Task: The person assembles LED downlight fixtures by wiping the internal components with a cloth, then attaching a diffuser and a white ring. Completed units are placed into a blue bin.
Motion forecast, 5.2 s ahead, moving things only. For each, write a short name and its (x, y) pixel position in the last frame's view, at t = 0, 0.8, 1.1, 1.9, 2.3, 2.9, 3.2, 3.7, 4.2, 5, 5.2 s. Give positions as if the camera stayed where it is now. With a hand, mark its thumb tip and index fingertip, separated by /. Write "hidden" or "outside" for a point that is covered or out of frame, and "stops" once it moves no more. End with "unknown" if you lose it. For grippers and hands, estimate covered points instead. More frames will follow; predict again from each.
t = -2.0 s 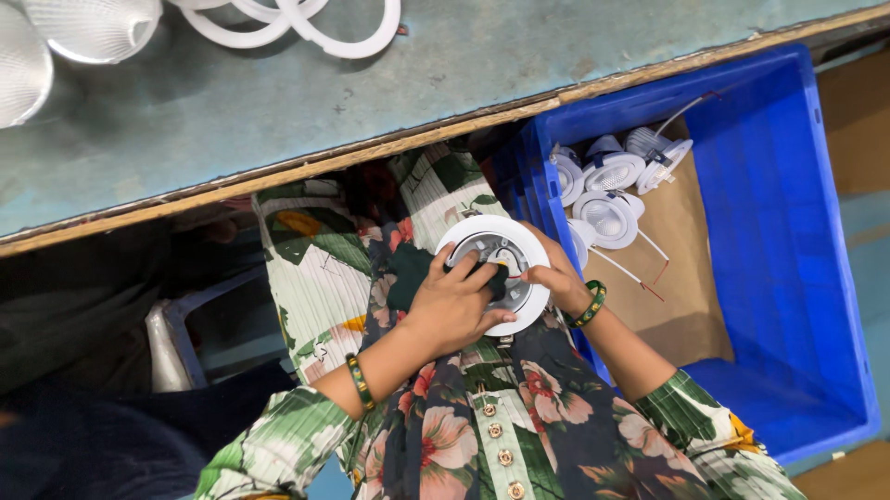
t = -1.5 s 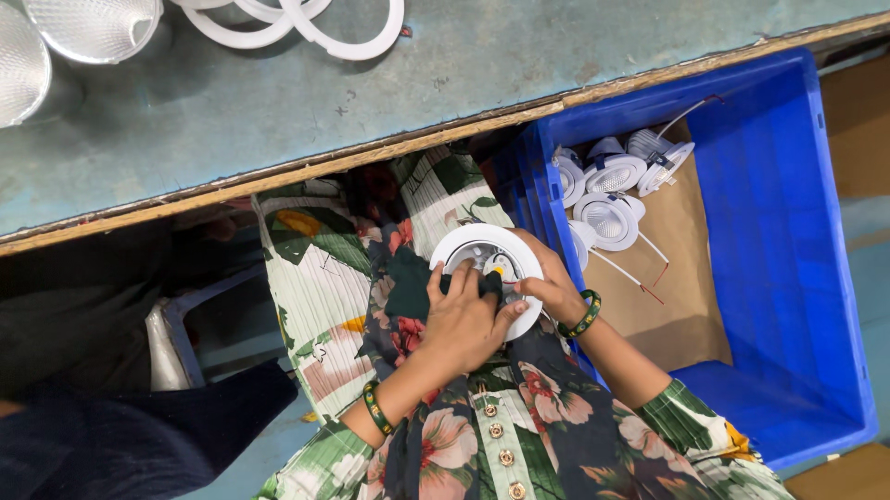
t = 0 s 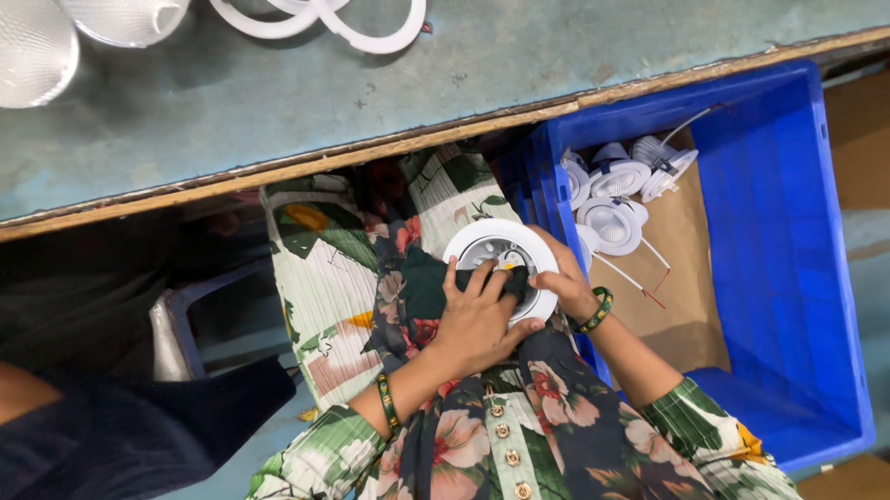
white round LED downlight housing: (501, 275) (501, 274) (501, 273) (530, 265) (494, 276) (402, 297) (401, 280) (394, 297) (418, 288) (428, 275) (429, 274)
dark green cloth: (438, 282) (435, 283) (433, 281) (408, 261) (419, 244) hidden hidden hidden hidden hidden hidden
silver faceted reflector cup: (125, 12) (125, 12) (125, 12) (125, 12) (125, 12) (125, 12) (125, 12) outside (375, 304) (400, 296) (402, 294)
left hand: (539, 324)/(510, 303) (531, 322)/(504, 303) (538, 314)/(503, 294) (391, 254)/(403, 237) (410, 252)/(432, 237) (363, 249)/(377, 248) (28, 193)/(46, 195) outside (406, 252)/(424, 246) (421, 259)/(445, 248) (424, 258)/(448, 248)
right hand: (538, 282)/(513, 236) (539, 279)/(512, 235) (539, 278)/(512, 233) (579, 264)/(550, 231) (546, 265)/(517, 245) (456, 260)/(437, 233) (396, 149)/(392, 135) (184, 46)/outside (403, 344)/(371, 277) (412, 333)/(395, 286) (420, 330)/(398, 283)

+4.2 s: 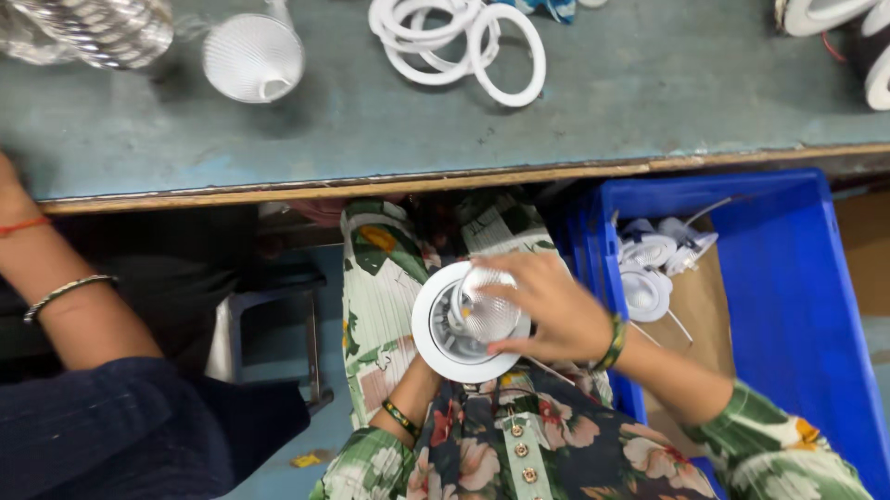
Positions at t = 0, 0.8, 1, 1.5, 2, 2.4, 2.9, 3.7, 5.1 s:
left hand: (464, 287)/(480, 283) (474, 296)/(496, 289) (477, 296)/(499, 290) (478, 293)/(504, 289) (481, 289)/(508, 282) (477, 287)/(504, 280) (476, 288)/(502, 279) (479, 291)/(501, 278) (481, 286)/(508, 279)
right hand: (490, 352)/(475, 284) (480, 354)/(473, 306) (486, 353)/(474, 305) (487, 352)/(475, 306) (491, 349)/(482, 306) (492, 350)/(475, 306) (493, 349)/(469, 309) (491, 349)/(466, 316) (494, 342)/(472, 311)

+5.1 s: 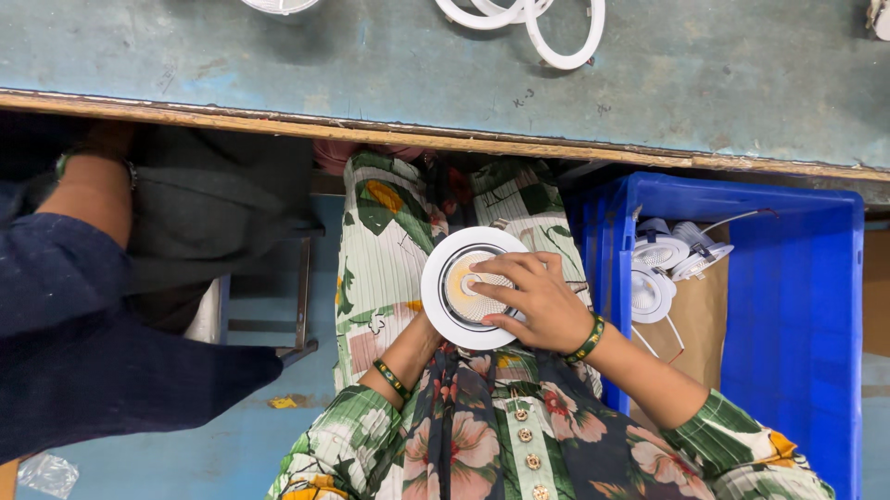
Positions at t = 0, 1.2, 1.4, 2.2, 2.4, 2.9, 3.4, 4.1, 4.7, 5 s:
white plastic ring: (565, 18) (565, 18) (576, 5) (485, 288) stops
left hand: (483, 263)/(511, 260) (470, 251)/(498, 244) (470, 253)/(498, 245) (468, 262)/(496, 251) (471, 259)/(499, 247) (471, 258)/(503, 245) stops
right hand: (488, 322)/(471, 287) (557, 87)/outside (565, 81)/outside (460, 329)/(496, 243) (454, 324)/(491, 240) (444, 316)/(497, 233) (461, 330)/(487, 245) (456, 326)/(491, 243) stops

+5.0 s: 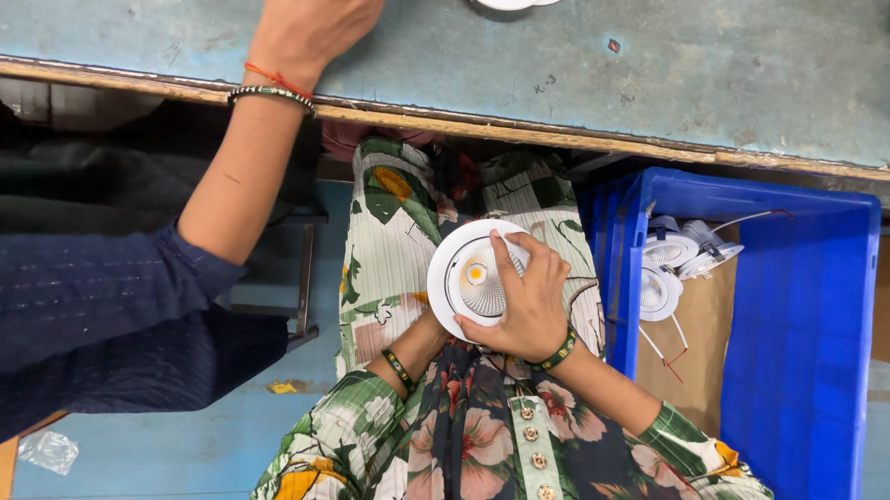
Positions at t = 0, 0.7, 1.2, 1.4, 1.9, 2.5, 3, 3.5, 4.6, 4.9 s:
left hand: (482, 249)/(516, 240) (479, 252)/(510, 241) (478, 253)/(510, 239) (476, 257)/(506, 238) (464, 259)/(497, 237) (460, 257)/(493, 233) (460, 266)/(490, 245) (459, 264)/(489, 242) (453, 247)/(500, 223) (430, 286)/(470, 214)
right hand: (461, 319)/(497, 235) (460, 318)/(498, 237) (456, 315)/(500, 236) (456, 316)/(497, 235) (446, 301)/(471, 232) (450, 310)/(474, 231) (479, 337)/(479, 302) (476, 332)/(480, 298) outside/(842, 400) (429, 305)/(467, 220)

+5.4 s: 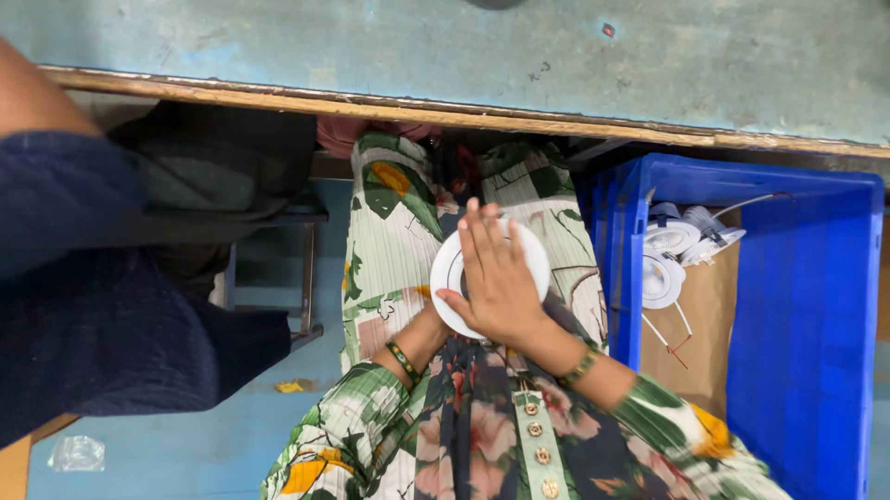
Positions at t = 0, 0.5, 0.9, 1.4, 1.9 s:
white round LED downlight housing: (489, 278) (479, 273) (482, 284) (473, 281) (456, 300)
silver faceted reflector cup: (485, 274) (480, 273) (483, 283) (474, 280) (459, 297)
white plastic ring: (491, 279) (480, 273) (483, 284) (474, 282) (457, 299)
left hand: (464, 245)/(502, 206) (462, 230)/(502, 219) (466, 240)/(496, 235) (467, 235)/(488, 231) (455, 245)/(471, 239)
right hand: (448, 296)/(471, 234) (539, 242)/(539, 218) (513, 273)/(506, 252) (523, 261)/(513, 257) (514, 283)/(502, 265)

